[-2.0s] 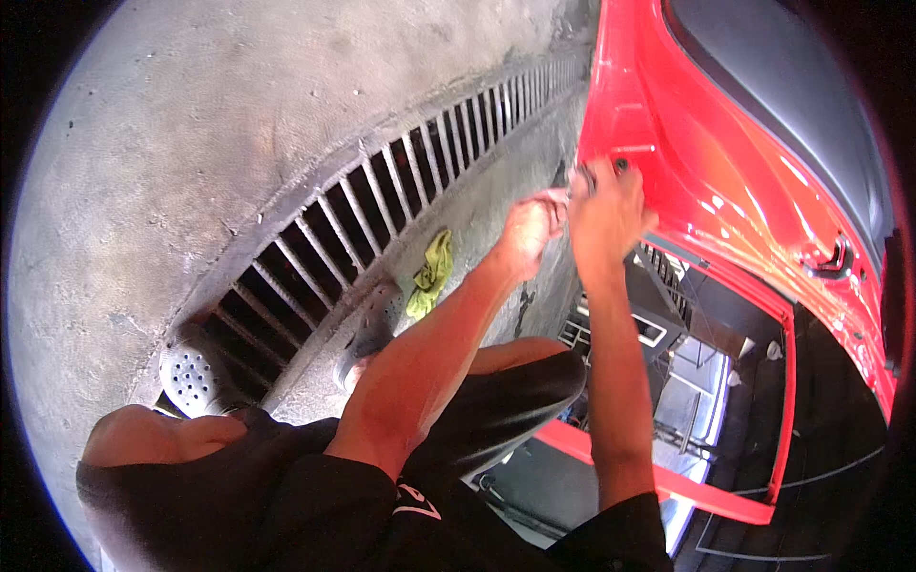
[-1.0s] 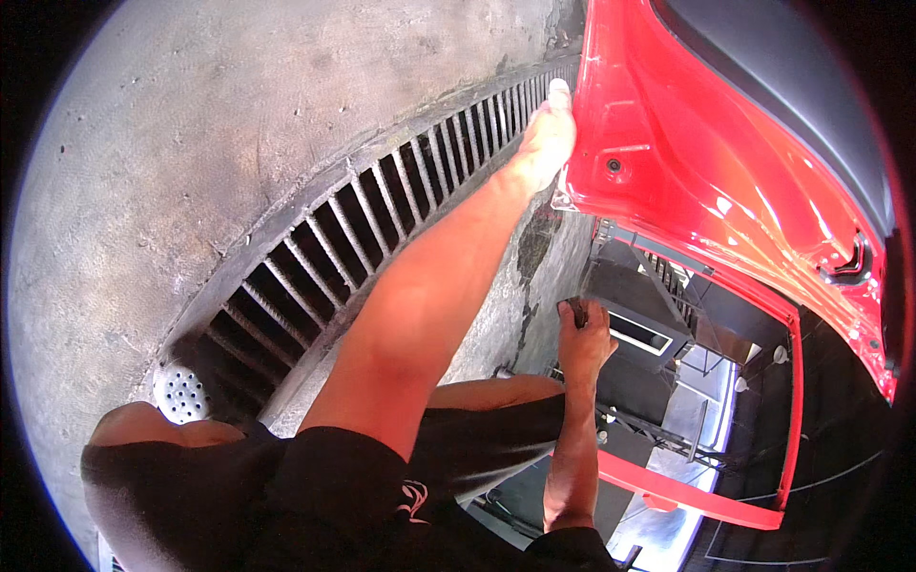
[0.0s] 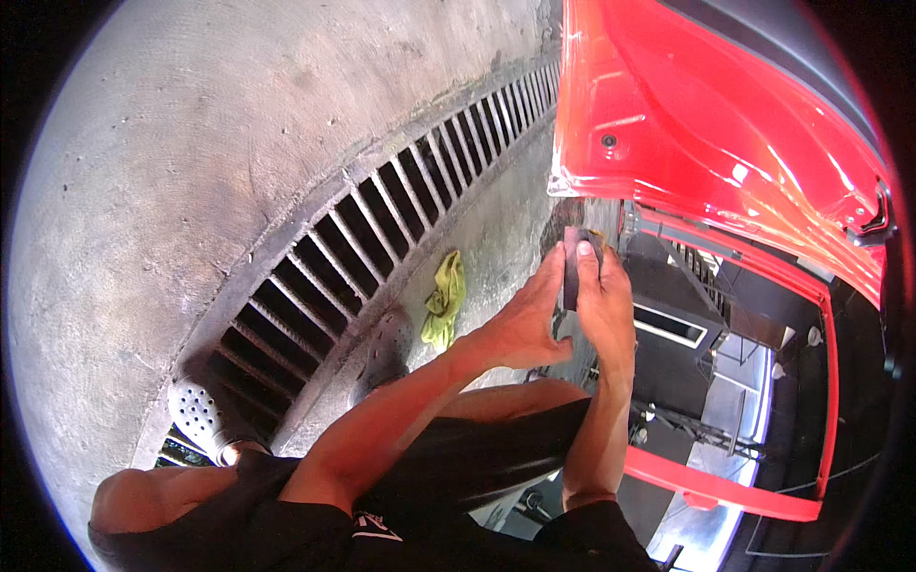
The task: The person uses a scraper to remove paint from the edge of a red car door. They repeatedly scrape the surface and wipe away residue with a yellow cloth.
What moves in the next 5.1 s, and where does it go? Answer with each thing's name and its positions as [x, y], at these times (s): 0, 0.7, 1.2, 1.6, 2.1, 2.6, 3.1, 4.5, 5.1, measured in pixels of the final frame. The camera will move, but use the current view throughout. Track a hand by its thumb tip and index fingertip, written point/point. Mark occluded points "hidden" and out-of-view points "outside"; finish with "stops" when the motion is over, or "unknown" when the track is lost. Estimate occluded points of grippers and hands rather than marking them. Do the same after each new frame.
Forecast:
folded gray sandpaper: [578, 265] [534, 252] [534, 242] [527, 227] [541, 185] [545, 183] [560, 193] hidden [479, 161]
left hand: [565, 325]/[558, 244] [526, 245]/[532, 234] [539, 259]/[538, 221] [539, 254]/[529, 216] [535, 201]/[543, 177] [530, 187]/[549, 174] [543, 195]/[566, 184] [530, 199]/[562, 194] [504, 158]/[507, 151]
right hand: [591, 246]/[584, 239] [542, 249]/[550, 238] [539, 243]/[548, 257] [552, 237]/[545, 238] [677, 193]/[642, 195] [679, 179]/[639, 209] [682, 186]/[644, 187] [682, 190]/[645, 195] [681, 178]/[646, 179]

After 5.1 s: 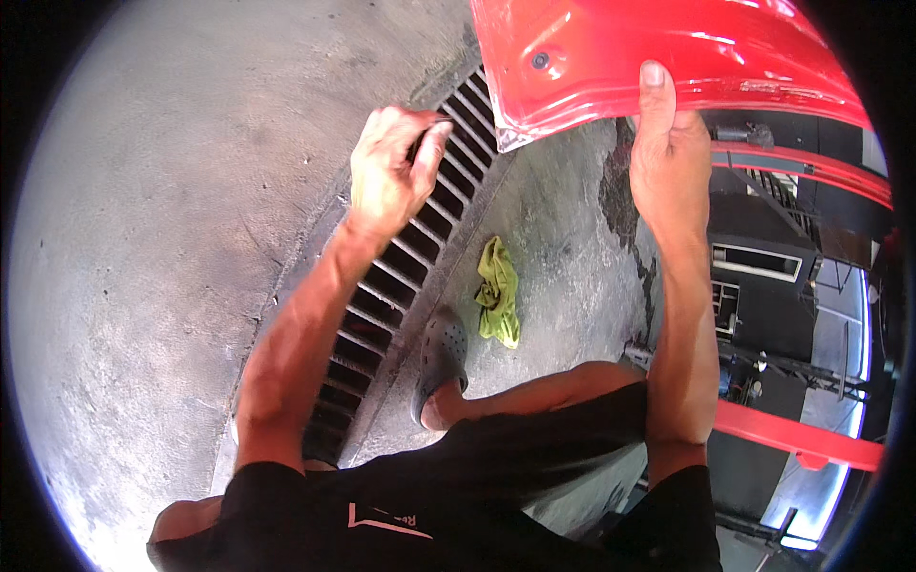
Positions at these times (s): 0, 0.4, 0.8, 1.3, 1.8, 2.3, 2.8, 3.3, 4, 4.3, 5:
folded gray sandpaper: [418, 146] [545, 179] [553, 169] [549, 164] [556, 185] [546, 174] [473, 161] [505, 163] [531, 174] [465, 144] [435, 163]
left hand: [446, 130]/[444, 122] [494, 111]/[495, 124] [492, 111]/[494, 130] [488, 114]/[487, 132] [496, 116]/[487, 123] [490, 109]/[483, 114] [458, 105]/[456, 115] [503, 108]/[500, 124] [529, 171]/[529, 179] [466, 139]/[456, 138] [451, 156]/[425, 155]
right hand: [648, 61]/[622, 85] [645, 59]/[621, 78] [645, 62]/[633, 124] [651, 57]/[628, 87] [653, 49]/[637, 113] [657, 59]/[645, 127] [656, 60]/[629, 110] [660, 71]/[634, 122] [638, 97]/[643, 65] [539, 75]/[545, 70] [487, 92]/[470, 89]

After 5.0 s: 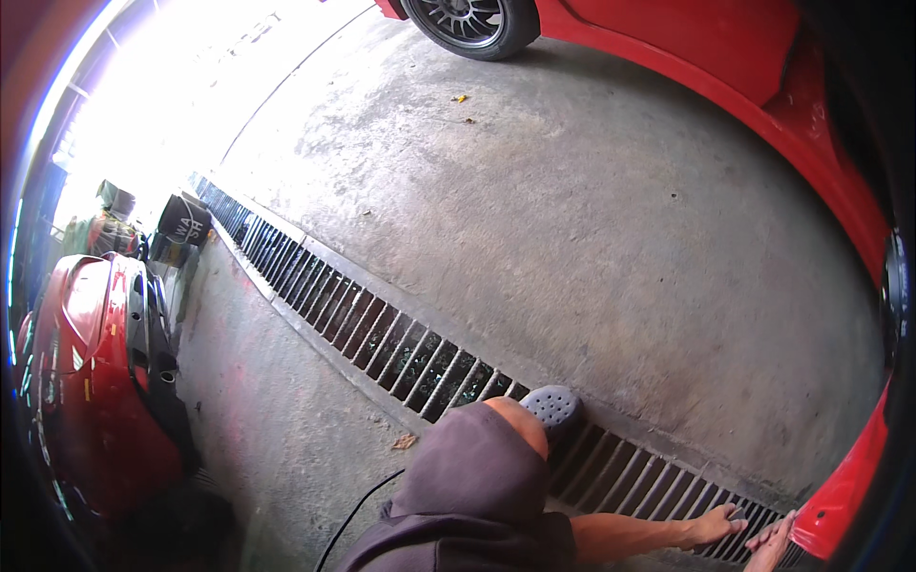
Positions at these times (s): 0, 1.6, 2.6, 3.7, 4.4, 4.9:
folded gray sandpaper: [736, 516] [744, 509] [772, 548] [786, 514] [786, 522] [783, 521]
left hand: [746, 522]/[736, 508] [753, 508]/[753, 513] [758, 564]/[791, 540] [780, 524]/[782, 521] [786, 547]/[787, 535] [780, 540]/[780, 532]
right hand: [791, 517]/[789, 509] [775, 531]/[773, 534] unknown

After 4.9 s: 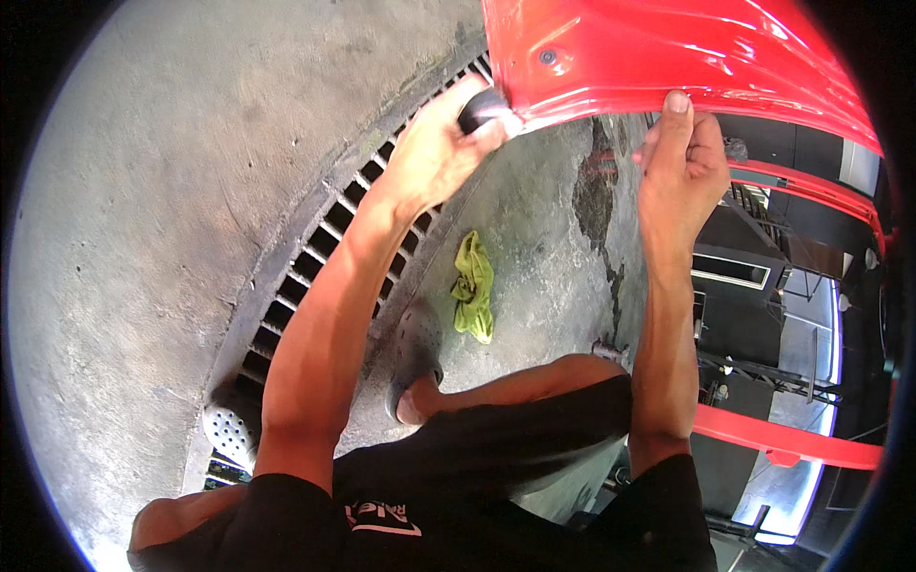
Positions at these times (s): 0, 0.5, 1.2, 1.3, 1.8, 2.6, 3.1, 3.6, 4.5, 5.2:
folded gray sandpaper: [484, 110] [497, 105] [425, 127] [446, 128] [477, 139] [481, 134] [479, 106] [472, 111] [351, 235] [416, 243]
left hand: [516, 126]/[500, 120] [535, 127]/[516, 118] [462, 120]/[450, 127] [475, 117]/[469, 127] [512, 122]/[504, 132] [510, 123]/[510, 132] [487, 76]/[514, 84] [484, 100]/[508, 121] [331, 207]/[347, 204] [491, 99]/[397, 40]
right hand: [676, 95]/[652, 117] [675, 95]/[651, 114] [676, 94]/[654, 119] [677, 93]/[655, 120] [685, 97]/[661, 125] [687, 97]/[664, 122] [683, 95]/[662, 114] [677, 95]/[653, 117] [378, 252]/[374, 224] [419, 254]/[407, 243]

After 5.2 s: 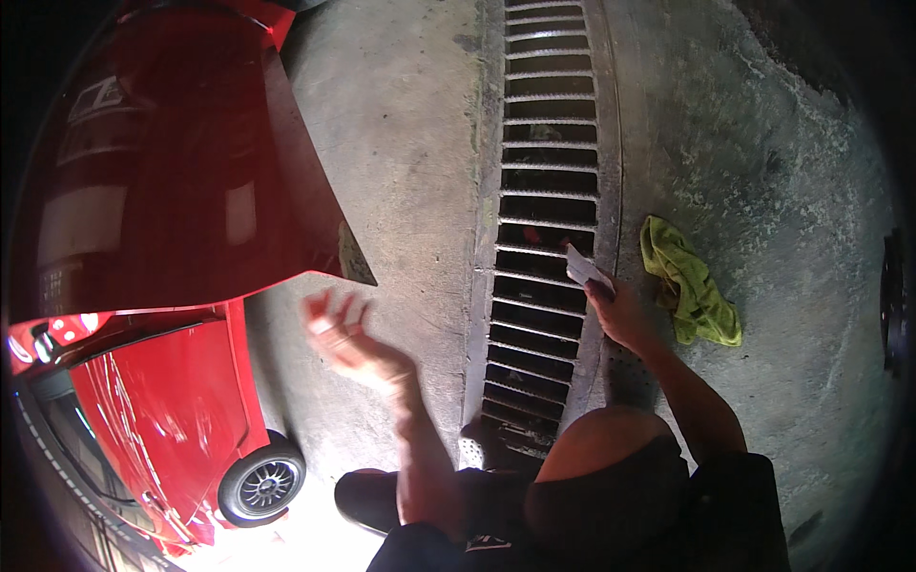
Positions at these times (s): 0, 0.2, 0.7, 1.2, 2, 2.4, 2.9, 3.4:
folded gray sandpaper: [587, 270] [569, 269] [496, 194] [357, 157] [287, 273] [295, 259] [288, 340] [273, 321]
left hand: [316, 321]/[311, 296] [132, 327]/[141, 277] [150, 312]/[162, 300] [173, 311]/[197, 278] [244, 347]/[277, 307] [249, 343]/[271, 305] [243, 350]/[273, 328] [212, 368]/[267, 320]
right hand: [587, 284]/[583, 271] [572, 282]/[566, 271] [492, 208]/[505, 214] [357, 170]/[366, 173] [281, 299]/[299, 262] [278, 289]/[300, 255] [271, 325]/[292, 285] [253, 331]/[274, 288]

